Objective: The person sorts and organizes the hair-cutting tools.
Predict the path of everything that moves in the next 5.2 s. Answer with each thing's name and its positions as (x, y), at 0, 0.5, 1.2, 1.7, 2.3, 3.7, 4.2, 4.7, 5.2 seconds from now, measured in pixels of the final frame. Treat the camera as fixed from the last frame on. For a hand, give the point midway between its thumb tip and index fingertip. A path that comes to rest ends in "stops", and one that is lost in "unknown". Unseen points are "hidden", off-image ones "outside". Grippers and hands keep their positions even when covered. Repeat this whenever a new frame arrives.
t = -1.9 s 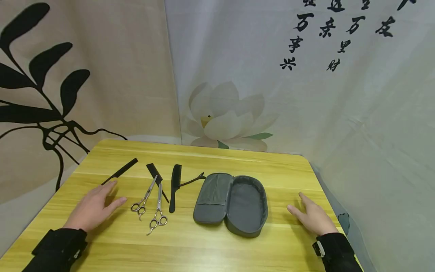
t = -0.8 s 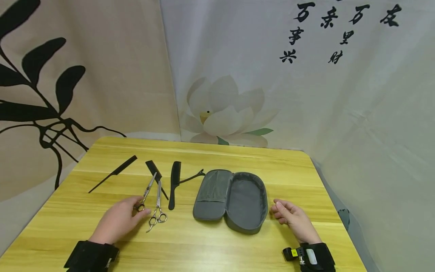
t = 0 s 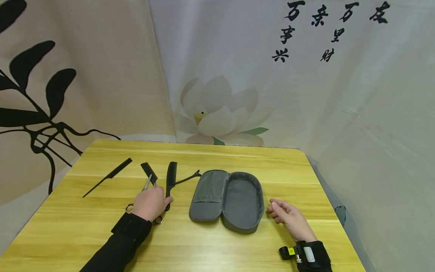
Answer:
black wide comb with handle: (171, 184) (178, 189) (172, 190) (164, 182) (167, 170) (188, 195) (190, 203) (218, 191) (250, 188)
left hand: (164, 202) (162, 206) (159, 212) (153, 205) (172, 192) (205, 207) (212, 215) (191, 198) (189, 202)
right hand: (268, 201) (268, 202) (268, 201) (273, 196) (269, 189) (218, 217) (218, 220) (237, 202) (264, 192)

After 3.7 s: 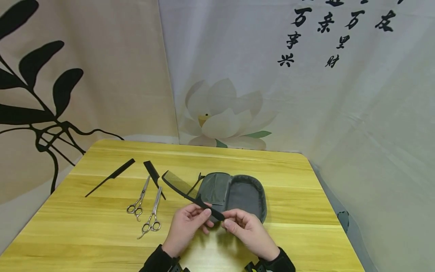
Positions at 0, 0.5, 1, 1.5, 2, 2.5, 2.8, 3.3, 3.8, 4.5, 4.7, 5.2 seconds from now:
black wide comb with handle: (191, 197) (193, 204) (221, 193) (253, 191) (253, 193) (256, 193) (255, 195) (250, 200) (249, 203) stops
gray zippered case: (228, 199) (228, 199) (228, 199) (230, 203) (240, 203) (243, 203) (236, 201) stops
left hand: (208, 209) (215, 217) (194, 199) (191, 203) (206, 210) (211, 211) (200, 203) (199, 203) (199, 204) (199, 204) (188, 200) (157, 187)
right hand: (221, 220) (221, 223) (241, 205) (268, 196) (263, 199) (267, 199) (268, 201) (257, 209) (258, 216) (251, 224) (252, 223) (254, 212)

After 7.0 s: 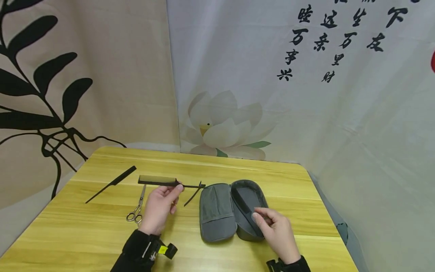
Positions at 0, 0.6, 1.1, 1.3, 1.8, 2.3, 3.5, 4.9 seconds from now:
black tail comb: (172, 183) (210, 212) (210, 212) (213, 211) (250, 189) (251, 205) stops
left hand: (181, 186) (218, 216) (216, 216) (212, 215) (193, 206) (203, 216) (202, 219) (178, 214)
right hand: (250, 212) (240, 218) (235, 224) (238, 223) (263, 209) (266, 220) (257, 230) (259, 224)

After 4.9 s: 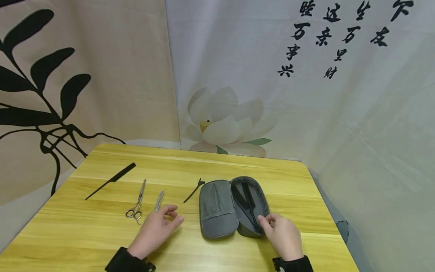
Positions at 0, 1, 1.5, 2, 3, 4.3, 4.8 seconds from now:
black tail comb: (113, 179) (116, 181) (116, 183) (116, 186) (167, 195) (215, 221) (214, 220)
left hand: (177, 211) (109, 185) unknown
right hand: (259, 222) (263, 213) (263, 213) (263, 213) (264, 211) (232, 228) (230, 232)

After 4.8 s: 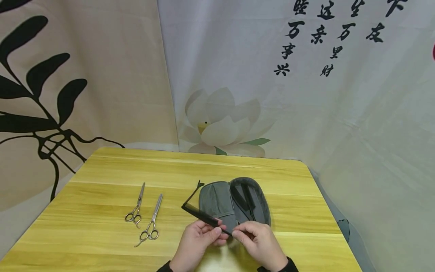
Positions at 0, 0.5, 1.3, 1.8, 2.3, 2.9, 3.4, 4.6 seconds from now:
black tail comb: (212, 222) (213, 221) (250, 206) (247, 207) stops
left hand: (220, 226) (214, 221) (195, 211) (201, 219) (202, 221) (202, 221) (202, 221) (195, 212)
right hand: (230, 233) (232, 231) (262, 218) (254, 221) stops

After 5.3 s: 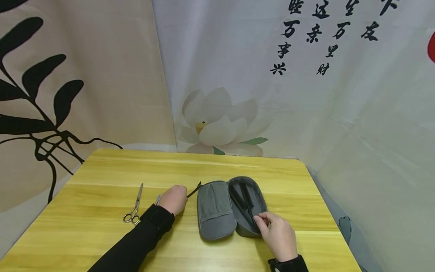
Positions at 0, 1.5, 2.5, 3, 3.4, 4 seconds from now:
black hair clip: (191, 193) (232, 216) (242, 210) (245, 209) (242, 215) (241, 215)
left hand: (183, 199) (217, 223) (200, 218) (200, 222) stops
right hand: (253, 219) (240, 220) (250, 221) (252, 221) (247, 222) (247, 222)

